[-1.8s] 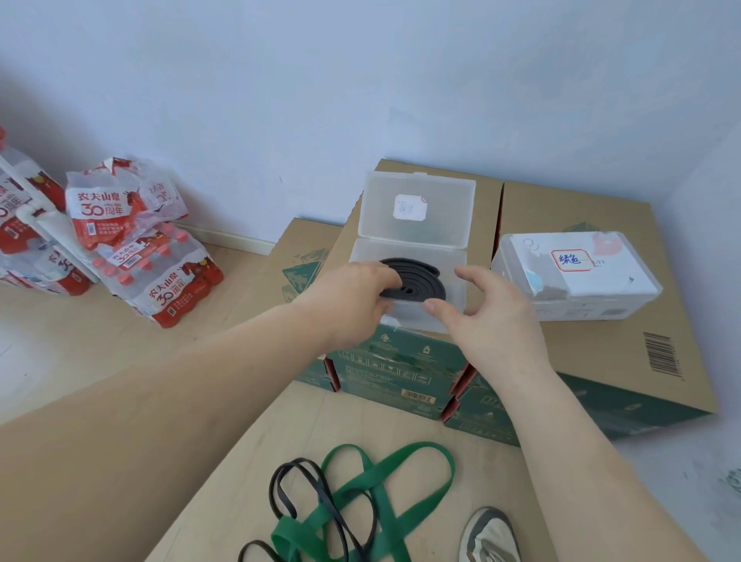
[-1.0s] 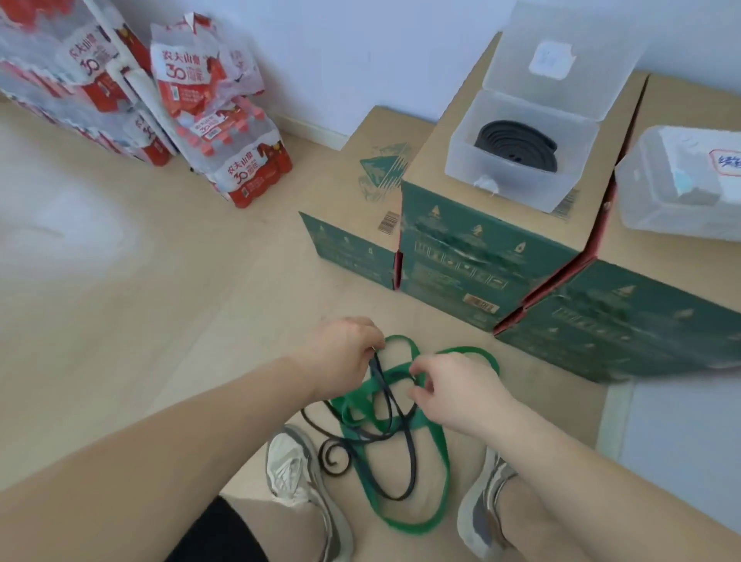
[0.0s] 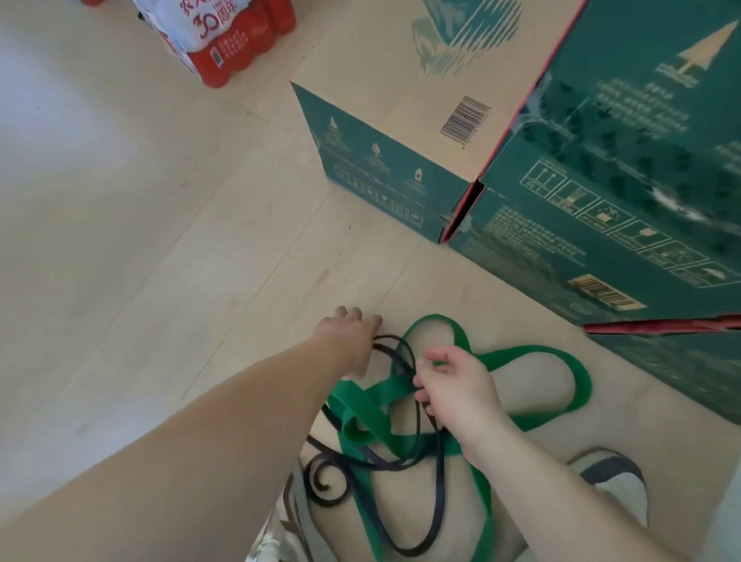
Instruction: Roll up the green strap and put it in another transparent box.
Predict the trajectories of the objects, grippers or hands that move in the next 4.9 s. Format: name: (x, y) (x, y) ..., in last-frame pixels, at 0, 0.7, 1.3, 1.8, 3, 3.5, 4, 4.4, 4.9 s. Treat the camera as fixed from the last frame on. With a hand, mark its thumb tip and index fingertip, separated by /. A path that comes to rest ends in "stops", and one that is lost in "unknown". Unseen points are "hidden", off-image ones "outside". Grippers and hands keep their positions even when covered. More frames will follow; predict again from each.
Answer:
green strap: (423, 435) (423, 435) (423, 435) (434, 424) hidden hidden (549, 532) (529, 440) (558, 364)
thin black strap: (388, 446) (375, 452) (372, 416) (362, 449) (432, 426) stops
left hand: (350, 360)/(370, 323) (355, 304)/(356, 249) (319, 413)/(345, 381) (391, 401)/(391, 362) unknown
right hand: (424, 361)/(422, 354) (441, 406)/(446, 396) (429, 400)/(420, 394) (430, 468)/(445, 419) unknown

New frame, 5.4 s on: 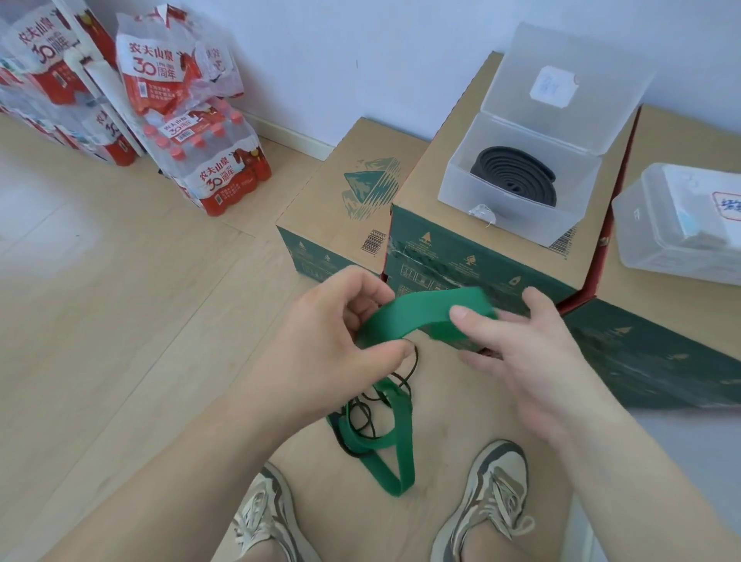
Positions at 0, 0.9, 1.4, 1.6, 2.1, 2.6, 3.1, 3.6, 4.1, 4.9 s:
green strap: (405, 348) (442, 348) (442, 354) (450, 334) (440, 355) (434, 325) (437, 342) (409, 386) (411, 413) (448, 355)
left hand: (410, 346)/(398, 305) (437, 407)/(431, 364) (444, 364)/(421, 310) (457, 358)/(441, 300) (445, 419)/(431, 349) (415, 336)/(419, 268) (417, 405)/(425, 346) (421, 390)/(405, 324) (449, 394)/(413, 273) (467, 393)/(468, 314)
right hand: (451, 313)/(505, 276) (480, 298)/(496, 271) (440, 385)/(454, 281) (454, 353)/(473, 260) (470, 316)/(481, 281) (426, 352)/(448, 252) (472, 308)/(480, 276) (437, 418)/(445, 302) (443, 364)/(436, 331) (479, 355)/(467, 322)

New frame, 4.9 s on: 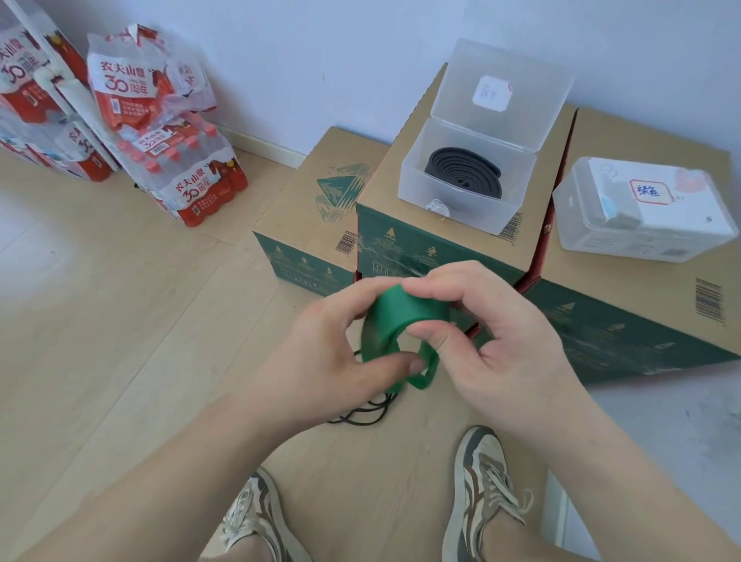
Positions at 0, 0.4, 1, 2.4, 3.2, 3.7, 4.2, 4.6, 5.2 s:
green strap: (396, 324) (418, 319) (380, 351) (441, 341) (406, 341) (384, 380) (433, 337) (442, 337) (414, 319)
left hand: (416, 357)/(413, 289) (367, 351)/(373, 306) (409, 360)/(385, 278) (411, 353)/(423, 292) (402, 342)/(397, 300) (425, 360)/(404, 322) (363, 346)/(363, 340) (345, 311)/(360, 302) (387, 348)/(372, 286)
right hand: (421, 322)/(409, 293) (490, 304)/(486, 267) (423, 337)/(405, 306) (498, 287)/(489, 267) (467, 336)/(461, 319) (414, 376)/(399, 301) (494, 299)/(483, 272) (505, 299)/(487, 272) (463, 296)/(447, 268)

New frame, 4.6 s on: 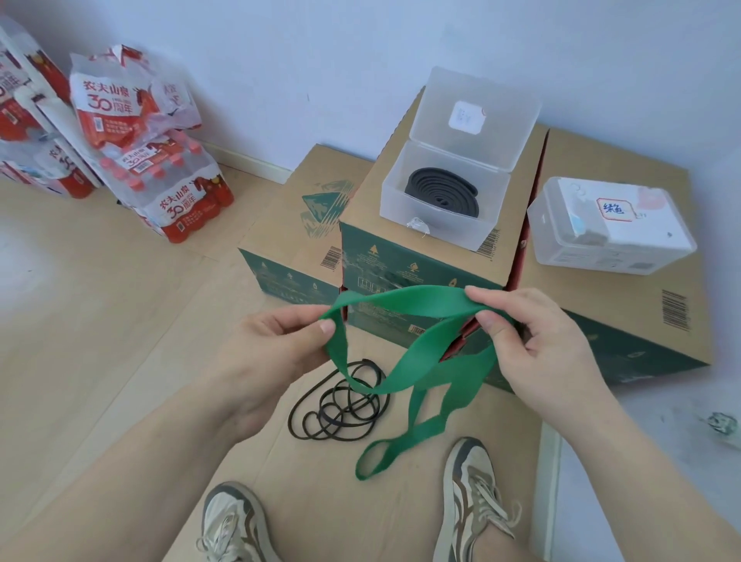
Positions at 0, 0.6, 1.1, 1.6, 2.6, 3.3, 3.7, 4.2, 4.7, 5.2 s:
green strap: (423, 353) (395, 337) (392, 368) (388, 383) (415, 372) (378, 408) (384, 399) (381, 399) (376, 398) (374, 398)
left hand: (328, 329)/(343, 320) (369, 366)/(354, 305) (366, 364)/(371, 295) (375, 386)/(375, 368) (362, 351)/(371, 301) (366, 349)/(371, 336) (359, 335)/(375, 310) (362, 325)/(361, 317) (371, 342)/(375, 325) (353, 334)/(362, 313)
right hand: (483, 314)/(465, 289) (442, 313)/(425, 287) (408, 333)/(392, 309) (387, 414)/(408, 374) (447, 314)/(429, 301) (378, 369)/(378, 342) (399, 343)/(391, 338) (389, 322)/(400, 338) (392, 324)/(399, 336) (382, 341)/(381, 348)

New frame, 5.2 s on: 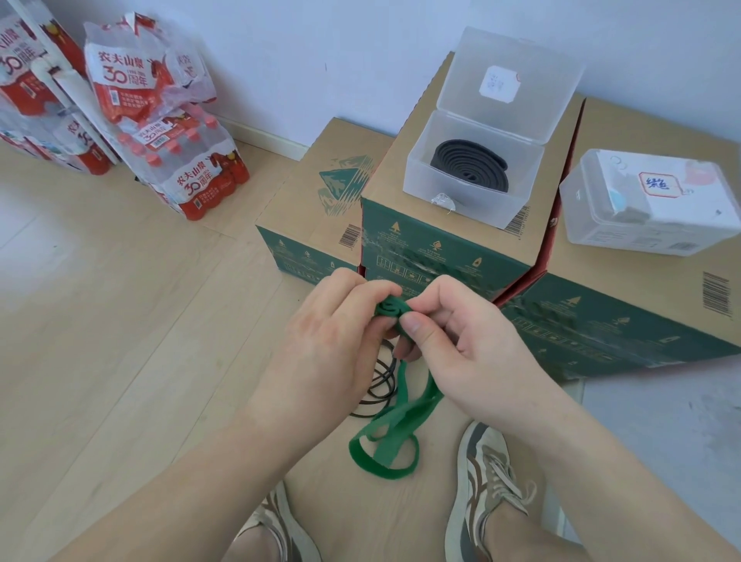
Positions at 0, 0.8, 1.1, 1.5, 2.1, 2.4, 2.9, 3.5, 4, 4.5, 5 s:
green strap: (401, 377) (400, 375) (393, 371) (389, 361) (387, 348) (385, 330) (389, 355) (400, 342) (394, 315) (395, 329) (398, 320)
left hand: (379, 311)/(388, 291) (395, 339)/(390, 316) (385, 320)/(380, 297) (386, 321)/(350, 312) (387, 327)/(361, 299) (378, 328)/(351, 289) (388, 354)/(389, 289) (399, 335)/(377, 298) (375, 307)/(373, 274) (376, 335)/(394, 280) (382, 329)/(377, 283)
right hand: (409, 320)/(409, 326) (412, 323)/(390, 310) (394, 322)/(403, 257) (391, 317)/(394, 308) (389, 322)/(401, 290) (396, 314)/(401, 281) (394, 349)/(402, 319) (420, 321)/(404, 317) (396, 328)/(408, 278) (410, 332)/(399, 312) (423, 317)/(406, 302)

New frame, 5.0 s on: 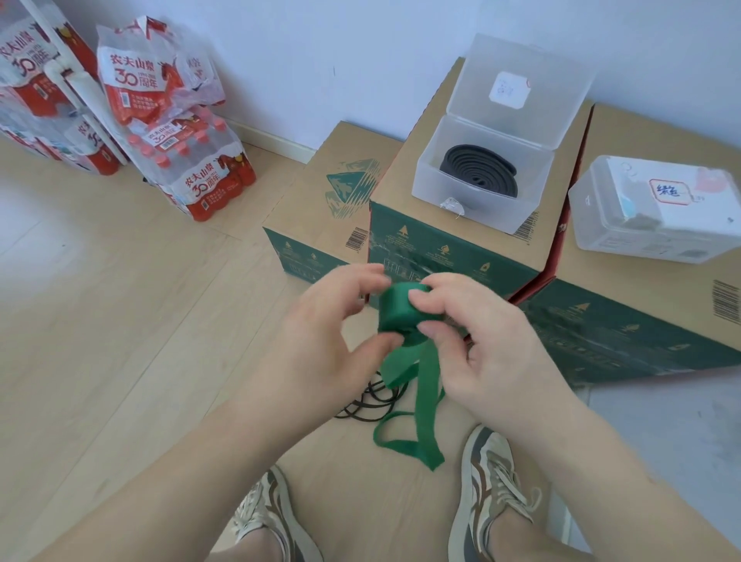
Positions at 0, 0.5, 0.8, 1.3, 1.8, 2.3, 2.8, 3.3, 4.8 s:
green strap: (409, 324) (397, 310) (403, 325) (404, 297) (405, 308) (400, 325) (401, 317) (405, 297) (398, 322)
left hand: (393, 333)/(389, 286) (394, 333)/(377, 274) (398, 339)/(396, 283) (392, 314)/(376, 263) (389, 319)/(389, 269) (398, 334)/(404, 298) (391, 329)/(393, 287) (390, 314)/(367, 255) (389, 331)/(399, 279)
right hand: (434, 321)/(417, 306) (420, 324)/(405, 289) (433, 326)/(404, 319) (429, 315)/(421, 266) (419, 326)/(425, 282) (428, 337)/(388, 309) (441, 325)/(399, 299) (436, 314)/(409, 270) (436, 333)/(393, 312)

